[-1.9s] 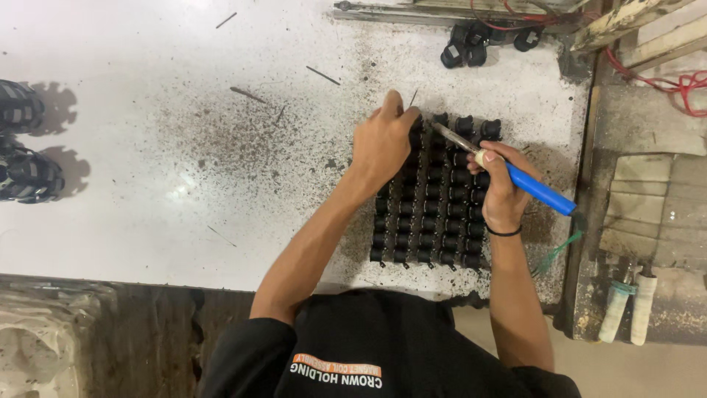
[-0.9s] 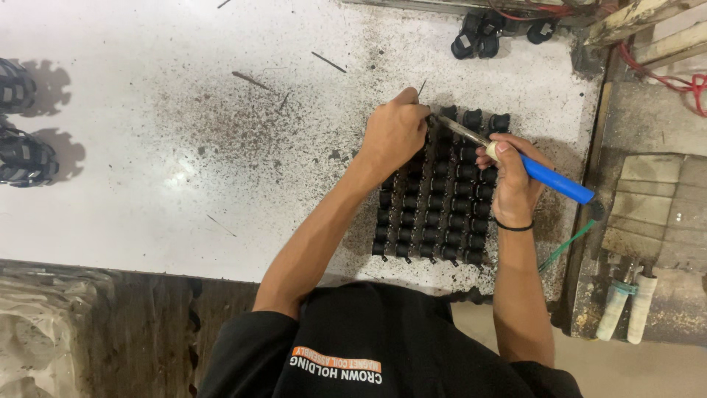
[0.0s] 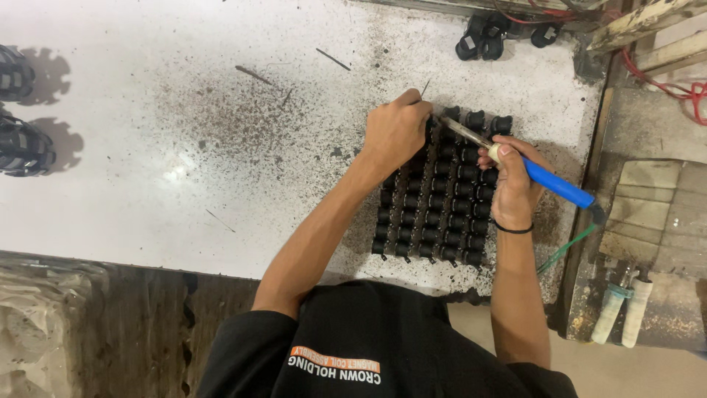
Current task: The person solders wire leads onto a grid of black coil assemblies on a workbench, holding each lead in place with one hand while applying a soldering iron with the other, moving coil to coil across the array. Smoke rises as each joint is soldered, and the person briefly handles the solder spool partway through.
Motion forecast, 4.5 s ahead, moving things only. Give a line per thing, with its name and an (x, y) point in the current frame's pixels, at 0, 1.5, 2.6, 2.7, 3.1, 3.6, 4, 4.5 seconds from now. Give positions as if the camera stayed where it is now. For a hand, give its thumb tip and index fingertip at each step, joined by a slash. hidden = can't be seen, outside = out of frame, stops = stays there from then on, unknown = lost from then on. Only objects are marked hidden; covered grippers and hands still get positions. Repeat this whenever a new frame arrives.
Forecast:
soldering iron with long blue handle: (519, 164) hidden (657, 305) stops
white soldering iron with teal collar: (614, 301) (614, 301) (614, 301) (614, 301) (614, 301) (610, 326) (550, 323) (536, 250)
soldering iron with plain white handle: (638, 303) hidden (619, 297) (621, 318) (608, 331) (615, 297) stops
thin silver solder wire: (433, 111) hidden (497, 329) (497, 328) (494, 332) (487, 325) (511, 329) (523, 256)
left hand: (429, 109)/(436, 105) (522, 176)/(566, 160) (489, 325)/(489, 328) (486, 323)/(489, 326) (488, 330)/(488, 331) (482, 322)/(484, 324) (503, 326)/(510, 324) (507, 260)/(517, 257)
right hand: (505, 135)/(496, 127) (645, 272)/(630, 256) (602, 301)/(618, 306) (600, 321)/(617, 329) (600, 338)/(607, 342) (573, 311)/(590, 320) (519, 313)/(540, 321) (471, 281)/(504, 257)

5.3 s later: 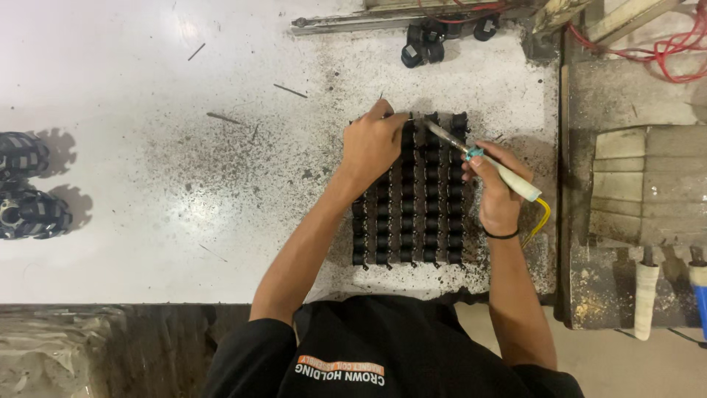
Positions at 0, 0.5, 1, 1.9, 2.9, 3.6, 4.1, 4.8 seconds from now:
white soldering iron with teal collar: (484, 160) (478, 161) (480, 158) (480, 159) (560, 192) (623, 344) (624, 291) (624, 285)
soldering iron with cream and blue handle: outside outside outside outside outside outside outside (648, 372)
thin silver solder wire: (410, 119) (412, 117) (413, 117) (413, 117) (446, 57) (433, 114) (431, 107) (487, 311)
left hand: (401, 121)/(411, 113) (407, 115)/(413, 111) (410, 111)/(413, 113) (411, 113)/(414, 115) (422, 69)/(437, 73) (430, 121)/(434, 104) (423, 107)/(434, 100) (479, 305)/(487, 309)
right hand: (476, 153)/(477, 139) (471, 157)/(473, 141) (473, 152)/(472, 136) (474, 154)/(474, 138) (558, 188)/(562, 168) (646, 355)/(624, 333) (629, 296)/(620, 283) (638, 387)/outside

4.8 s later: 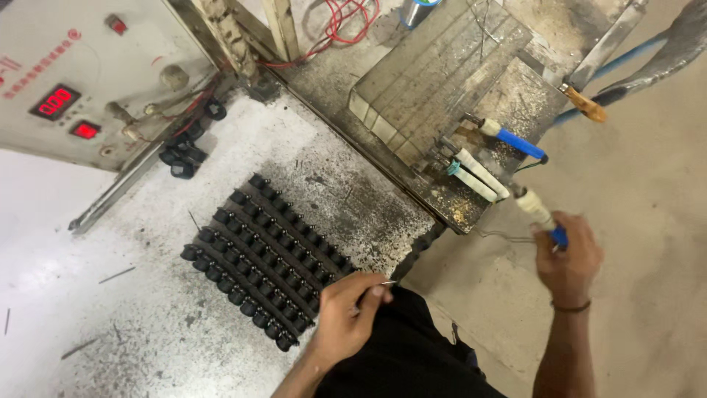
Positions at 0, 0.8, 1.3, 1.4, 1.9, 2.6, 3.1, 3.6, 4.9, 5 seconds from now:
soldering iron with cream and blue handle: (534, 207) (333, 197) (324, 181) (328, 187) (330, 200) (332, 195) (333, 191) (348, 181) (347, 208) (348, 203)
thin silver solder wire: (388, 283) (302, 256) (223, 212) (232, 215) (241, 216) (246, 216) (242, 215) (234, 214) (257, 225) (255, 224)
left hand: (378, 285)/(387, 282) (286, 266)/(297, 251) (220, 230)/(217, 216) (228, 231)/(226, 220) (237, 229)/(238, 218) (247, 228)/(246, 223) (239, 224)/(241, 217) (234, 222)/(228, 219) (255, 238)/(256, 229) (254, 235)/(255, 226)
right hand: (534, 224)/(553, 220) (344, 210)/(313, 188) (301, 184)/(296, 179) (305, 188)/(300, 183) (306, 202)/(303, 194) (311, 196)/(306, 190) (310, 194)/(303, 188) (327, 184)/(321, 177) (324, 209)/(320, 201) (326, 207)/(321, 199)

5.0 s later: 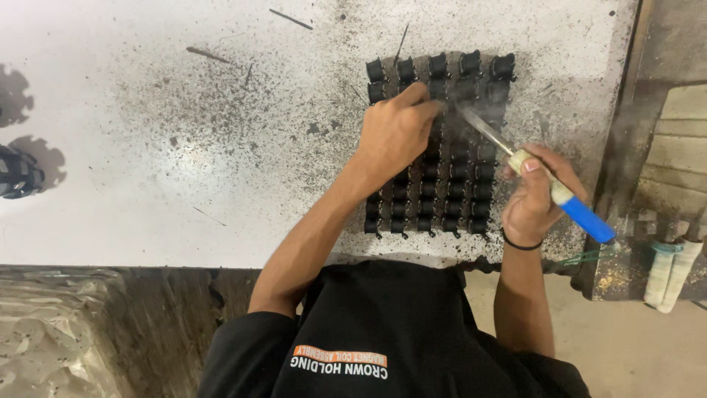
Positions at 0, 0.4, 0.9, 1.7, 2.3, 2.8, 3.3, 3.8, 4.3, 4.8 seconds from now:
soldering iron with cream and blue handle: (539, 177) (537, 175) (525, 205) (527, 205) (526, 205) (526, 231) (527, 223) (523, 230) (524, 228) (521, 252)
thin silver solder wire: (443, 104) (447, 103) (442, 131) (442, 129) (444, 125) (439, 150) (442, 150) (437, 153) (442, 148) (437, 174)
left hand: (430, 112)/(440, 106) (437, 108)/(436, 107) (424, 141)/(434, 130) (427, 140)/(437, 131) (426, 136)/(435, 128) (421, 159)/(433, 146) (426, 167)/(432, 157) (426, 164)/(437, 152) (426, 157)/(436, 146) (418, 186)/(431, 172)
right hand: (530, 163)/(529, 149) (534, 163)/(533, 150) (518, 193)/(524, 181) (522, 189)/(521, 178) (519, 191)/(518, 177) (519, 220)/(523, 205) (521, 210)/(518, 195) (520, 219)/(525, 204) (517, 213)/(517, 199) (513, 242)/(522, 228)

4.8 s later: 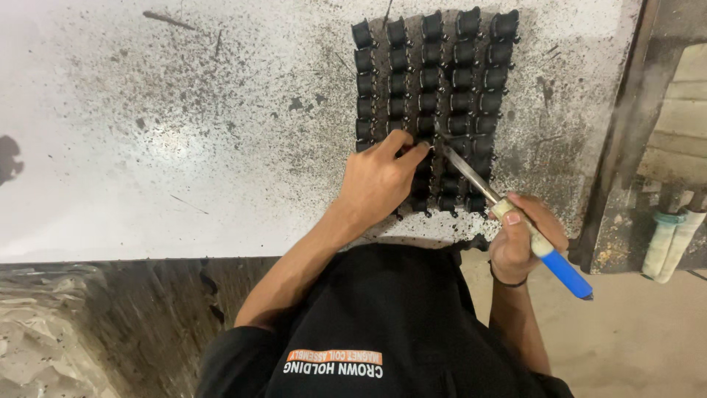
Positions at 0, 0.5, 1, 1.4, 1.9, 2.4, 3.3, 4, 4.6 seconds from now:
soldering iron with cream and blue handle: (521, 227) (518, 223) (517, 226) (530, 222) (524, 246) (520, 243) (514, 248) (515, 264) (518, 264)
thin silver solder wire: (432, 147) (432, 149) (431, 146) (435, 138) (431, 168) (433, 170) (430, 162) (429, 187) (428, 186)
left hand: (412, 161)/(426, 145) (420, 164)/(429, 152) (415, 161)/(427, 147) (421, 153)/(430, 140) (408, 181)/(423, 164) (421, 183)/(428, 166) (419, 175)/(427, 163) (414, 205)/(424, 187) (420, 210)/(424, 188)
right hand: (513, 217)/(522, 202) (512, 211)/(512, 195) (514, 215)/(521, 200) (518, 210)/(525, 196) (518, 236)/(534, 222) (513, 232)/(512, 217) (507, 236)/(510, 221) (509, 253)/(514, 238) (510, 254)/(525, 244)

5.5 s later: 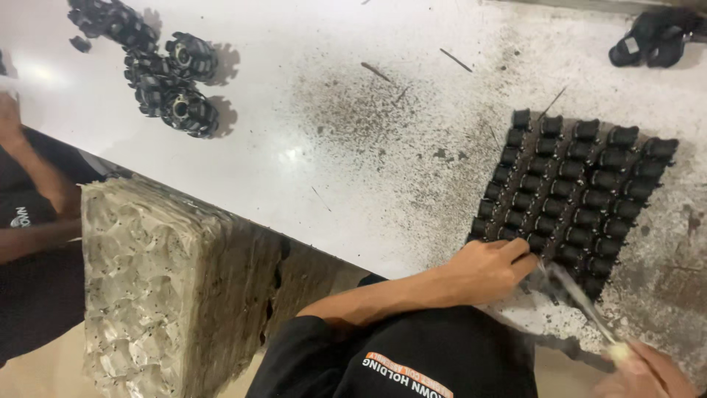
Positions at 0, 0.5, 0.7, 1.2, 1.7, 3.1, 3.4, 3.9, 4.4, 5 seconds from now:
soldering iron with cream and blue handle: (632, 365) outside outside outside outside outside outside outside outside outside
thin silver solder wire: (539, 260) (526, 268) (524, 287) (525, 291) (526, 289) (553, 304) (553, 304) (547, 303) (558, 304) (565, 288)
left hand: (521, 276)/(536, 261) (502, 274)/(527, 261) (498, 291)/(517, 281) (502, 299)/(524, 288) (502, 304)/(523, 287) (522, 311)/(547, 300) (527, 314)/(549, 302) (535, 319)/(541, 302) (530, 311)/(555, 299) (529, 297)/(559, 283)
right hand: (632, 344)/(638, 322) (611, 373)/(613, 364) (590, 380)/(596, 374) (588, 381)/(592, 377) (595, 385)/(602, 376) outside outside/(625, 393) outside outside (645, 392)/(650, 384)

